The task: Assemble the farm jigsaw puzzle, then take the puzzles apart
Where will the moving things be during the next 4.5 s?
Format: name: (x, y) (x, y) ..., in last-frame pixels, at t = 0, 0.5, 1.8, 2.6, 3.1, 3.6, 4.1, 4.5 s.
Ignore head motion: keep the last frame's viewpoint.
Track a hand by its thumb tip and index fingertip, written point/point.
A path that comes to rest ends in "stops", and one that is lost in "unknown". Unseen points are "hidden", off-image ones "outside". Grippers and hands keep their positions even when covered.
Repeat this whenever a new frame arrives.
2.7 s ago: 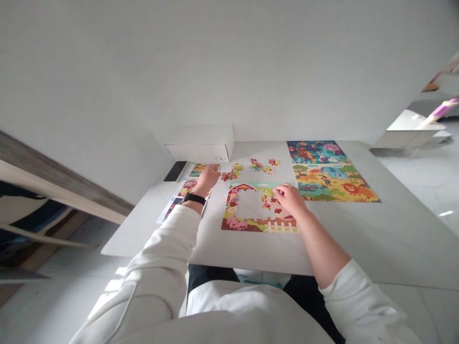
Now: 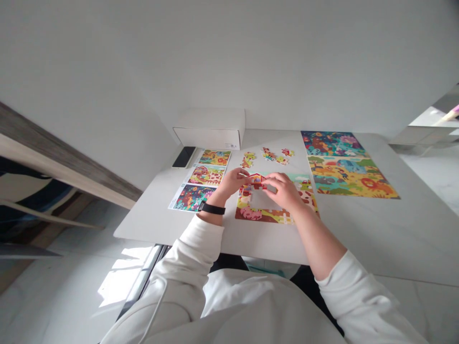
red barn puzzle piece: (256, 181) (249, 191) stops
yellow-green and red puzzle piece: (247, 163) (247, 163) (247, 163) (247, 163) (247, 163) (247, 162) (248, 162) (265, 167)
left hand: (251, 179)/(247, 177) (246, 183)/(245, 179) (241, 172)/(240, 170) (242, 164)/(244, 159) (250, 166)/(241, 162) (243, 165)/(239, 158) (244, 160)/(243, 159) (259, 166)/(258, 167)
right hand: (265, 188)/(260, 185) (262, 196)/(257, 192) (261, 193)/(257, 190) (270, 188)/(261, 184) (273, 184)/(265, 181) (273, 184)/(266, 181) (272, 184)/(266, 181) (273, 181)/(271, 171)

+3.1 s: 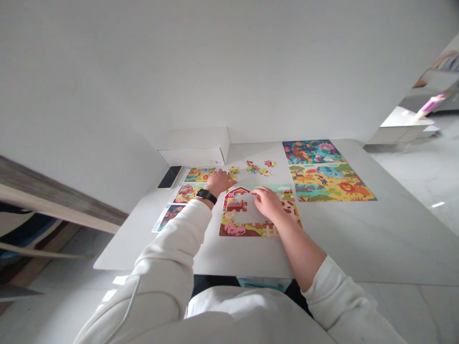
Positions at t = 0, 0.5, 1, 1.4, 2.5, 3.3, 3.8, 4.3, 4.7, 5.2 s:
yellow-green and red puzzle piece: (232, 178) (231, 178) (231, 178) (245, 182) (253, 197) stops
left hand: (236, 181)/(227, 177) (228, 180)/(225, 174) (228, 176)/(228, 174) (241, 181)/(241, 182) (246, 203)/(251, 195) stops
right hand: (257, 198)/(249, 195) (257, 197)/(250, 195) (256, 197)/(250, 195) (257, 195)/(254, 185) (258, 195)/(254, 193) stops

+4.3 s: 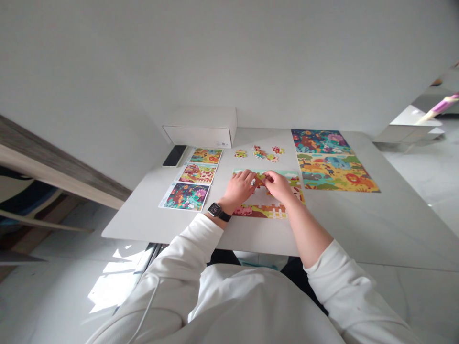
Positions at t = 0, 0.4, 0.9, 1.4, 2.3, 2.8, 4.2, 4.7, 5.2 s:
yellow-green and red puzzle piece: (260, 180) (259, 179) (261, 179) (261, 179) (260, 178) (260, 175) (255, 181) (252, 187) (247, 194)
left hand: (253, 186)/(256, 178) (253, 185)/(255, 177) (253, 185)/(255, 176) (244, 180)/(250, 172) (249, 183)/(251, 178) (246, 176)/(243, 183) (249, 179)/(248, 179) (247, 185)/(248, 186) (245, 193)/(244, 193)
right hand: (263, 180)/(261, 178) (264, 180)/(262, 177) (266, 181)/(263, 177) (268, 179)/(264, 176) (266, 179)/(264, 177) (266, 179)/(265, 177) (259, 180)/(260, 182) (256, 187)/(254, 183) (250, 197)/(251, 194)

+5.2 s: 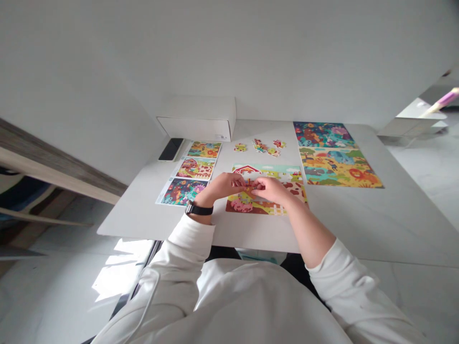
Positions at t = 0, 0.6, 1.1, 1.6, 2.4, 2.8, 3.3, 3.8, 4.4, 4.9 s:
yellow-green puzzle piece: (241, 147) (241, 147) (241, 147) (241, 147) (241, 147) (241, 147) (241, 147) (241, 147) (256, 160) (258, 165)
left hand: (245, 189)/(244, 188) (243, 189)/(243, 189) (241, 189)/(243, 186) (243, 191)/(248, 189) (243, 185)/(244, 182) (233, 149)/(232, 143) (236, 151)/(236, 143) (238, 152)/(240, 143) (248, 168)/(254, 153) (251, 171)/(246, 161)
right hand: (251, 192)/(252, 190) (251, 194)/(250, 191) (251, 195)/(250, 192) (251, 195)/(250, 191) (251, 192)/(251, 188) (257, 179)/(255, 177) (259, 176)/(258, 172) (260, 175)/(260, 170) (264, 167)/(261, 167) (261, 171)/(263, 174)

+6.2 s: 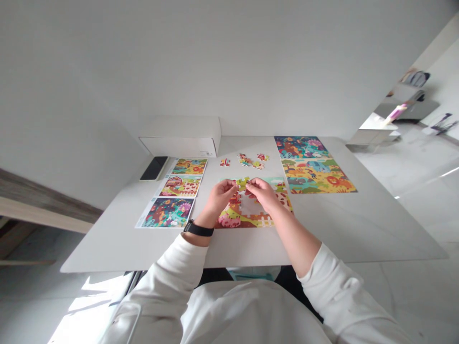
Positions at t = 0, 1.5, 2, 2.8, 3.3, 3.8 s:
left hand: (241, 186)/(235, 188) (263, 201)/(266, 193) (264, 202)/(265, 194) (265, 203)/(266, 193) (265, 204)/(265, 195) (250, 185)/(252, 180)
right hand: (245, 185)/(249, 187) (271, 186)/(271, 183) (271, 187)/(271, 184) (274, 188)/(272, 183) (271, 186)/(268, 185) (267, 187)/(264, 185)

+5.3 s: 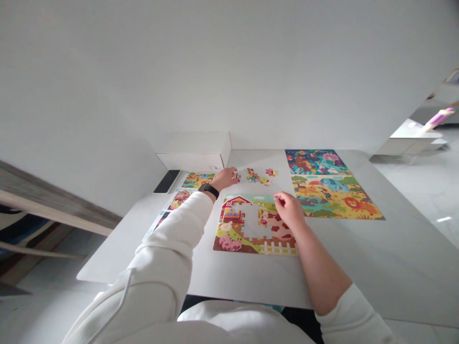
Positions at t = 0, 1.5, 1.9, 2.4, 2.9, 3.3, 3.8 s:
lime green and peach puzzle piece: (264, 181) (261, 198) (257, 205) (258, 206) (256, 204) stops
left hand: (236, 182)/(236, 172) (256, 195)/(257, 184) (247, 204)/(248, 201) (252, 208)/(249, 210) (251, 205)/(248, 209) (249, 205)/(247, 209) (254, 209)/(250, 212)
right hand: (277, 199)/(273, 199) (274, 198)/(270, 194) (261, 211)/(264, 211) (260, 212)/(263, 210) (265, 207)/(266, 211) stops

